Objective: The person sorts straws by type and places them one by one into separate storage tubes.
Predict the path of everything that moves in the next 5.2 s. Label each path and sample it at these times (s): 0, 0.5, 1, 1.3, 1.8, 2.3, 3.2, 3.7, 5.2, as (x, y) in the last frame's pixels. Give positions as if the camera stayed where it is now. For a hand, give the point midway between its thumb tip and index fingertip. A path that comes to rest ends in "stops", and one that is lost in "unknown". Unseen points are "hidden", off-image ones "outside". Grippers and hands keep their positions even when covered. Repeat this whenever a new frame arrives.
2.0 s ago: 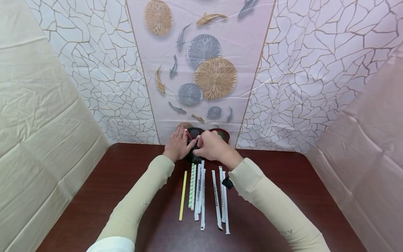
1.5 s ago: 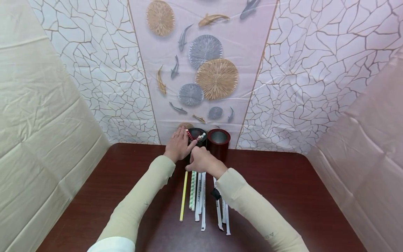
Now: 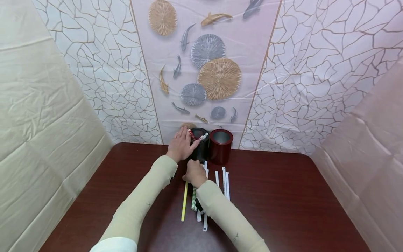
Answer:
yellow straw: (185, 198) (188, 198) (193, 194) (199, 192) (211, 183) (216, 162) (210, 118) (207, 107) (206, 133)
right hand: (189, 175) (190, 174) (194, 169) (199, 170) (209, 163) (214, 141) (213, 98) (213, 90) (209, 114)

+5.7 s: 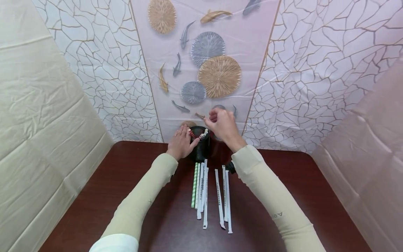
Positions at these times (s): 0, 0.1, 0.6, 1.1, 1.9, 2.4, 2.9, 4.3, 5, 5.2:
pale cream patterned straw: (197, 186) (197, 186) (197, 186) (197, 186) (197, 186) (197, 186) (198, 186) (204, 186) (211, 176) (212, 170)
right hand: (210, 116) (210, 117) (209, 131) (209, 148) (204, 163) (202, 166) (202, 167) (207, 167) (212, 158) (213, 153)

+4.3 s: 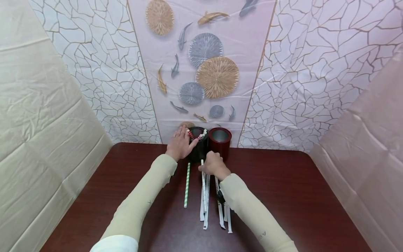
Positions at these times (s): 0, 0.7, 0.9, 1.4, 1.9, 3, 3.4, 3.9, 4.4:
pale cream patterned straw: (203, 185) (210, 175) (211, 170) (214, 149) (211, 121) (197, 118) (193, 131) stops
right hand: (206, 167) (211, 158) (212, 153) (214, 130) (214, 103) (203, 109) (201, 112) (203, 113) (206, 122)

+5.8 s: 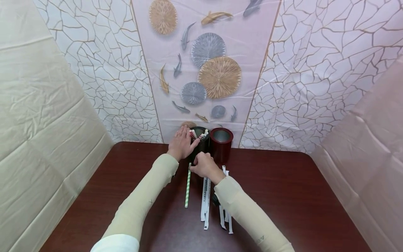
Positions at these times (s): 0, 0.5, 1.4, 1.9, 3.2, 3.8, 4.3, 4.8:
green and white striped straw: (188, 185) (188, 185) (192, 185) (196, 186) (213, 165) (213, 132) (209, 109) (206, 103)
right hand: (196, 167) (194, 174) (196, 173) (200, 173) (215, 153) (215, 122) (214, 100) (211, 98)

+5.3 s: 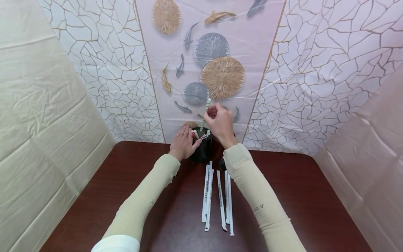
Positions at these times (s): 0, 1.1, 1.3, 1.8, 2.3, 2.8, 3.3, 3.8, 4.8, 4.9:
green and white striped straw: (205, 115) (197, 132) (197, 132) (197, 132) (197, 132) (197, 132) (197, 132) (197, 132) hidden hidden
right hand: (210, 111) (223, 110) (229, 112) (235, 121) (231, 134) stops

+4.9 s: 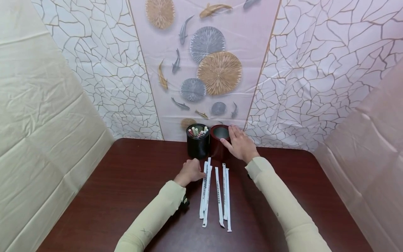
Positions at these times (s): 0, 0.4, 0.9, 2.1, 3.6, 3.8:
white paper-wrapped straw: (203, 190) (203, 189) (203, 188) (199, 168) (218, 109) (219, 114)
left hand: (206, 173) (209, 171) (208, 170) (205, 152) (222, 100) (223, 105)

